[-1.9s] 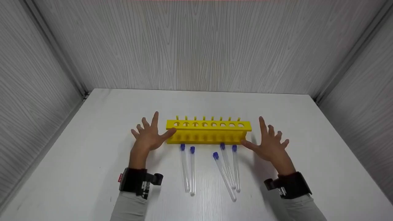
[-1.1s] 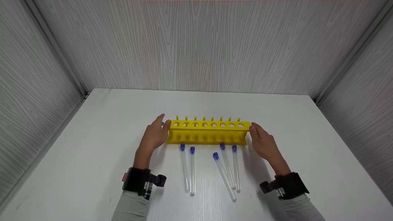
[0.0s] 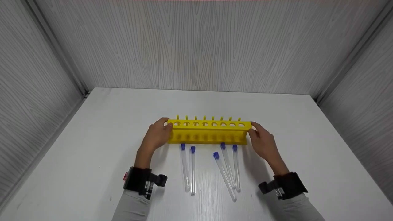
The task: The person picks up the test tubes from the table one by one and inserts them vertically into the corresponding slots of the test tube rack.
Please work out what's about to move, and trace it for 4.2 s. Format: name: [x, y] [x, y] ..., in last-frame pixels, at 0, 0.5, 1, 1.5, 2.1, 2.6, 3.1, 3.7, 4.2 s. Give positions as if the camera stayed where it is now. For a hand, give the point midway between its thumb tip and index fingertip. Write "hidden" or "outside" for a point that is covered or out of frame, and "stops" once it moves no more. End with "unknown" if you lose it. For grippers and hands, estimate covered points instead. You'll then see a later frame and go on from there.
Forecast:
clear test tube with blue cap: [237, 169] [237, 169] [237, 169] [237, 169] [237, 169] [237, 169] [238, 169] [241, 167] [245, 154]
right hand: [248, 122] [248, 122] [250, 121] [245, 134] [235, 152] [234, 161] [233, 163] [236, 160] [239, 149]

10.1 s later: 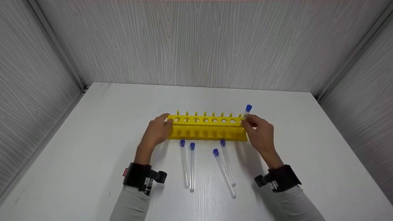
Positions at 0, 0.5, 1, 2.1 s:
right hand: [241, 115] [241, 115] [241, 116] [236, 123]

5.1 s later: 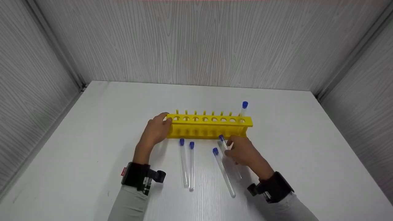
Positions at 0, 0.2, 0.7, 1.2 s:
clear test tube with blue cap: [231, 157] [231, 155] [233, 153] [237, 140]
right hand: [223, 147] [224, 145] [226, 143] [229, 132]

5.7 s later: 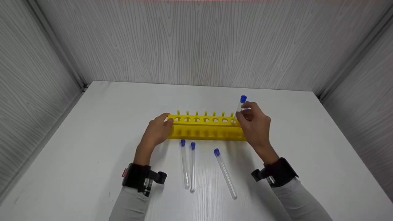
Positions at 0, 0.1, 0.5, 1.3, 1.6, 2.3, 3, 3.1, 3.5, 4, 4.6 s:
clear test tube with blue cap: [238, 112] [238, 112] [236, 115] [236, 117] stops
right hand: [236, 107] [236, 108] [235, 111] [234, 113] [233, 114] [233, 114] [234, 115] [234, 114] [234, 115] [234, 118] [224, 140]

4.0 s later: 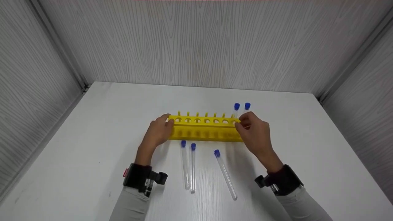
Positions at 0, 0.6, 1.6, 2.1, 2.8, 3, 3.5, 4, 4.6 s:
clear test tube with blue cap: [226, 175] [226, 175] [227, 174] [229, 173] [229, 173] [229, 171] [229, 162] [231, 152] [234, 138]
right hand: [234, 119] [224, 141] [219, 163] [220, 162] [220, 163] [220, 160] [220, 151] [223, 143] [228, 130]

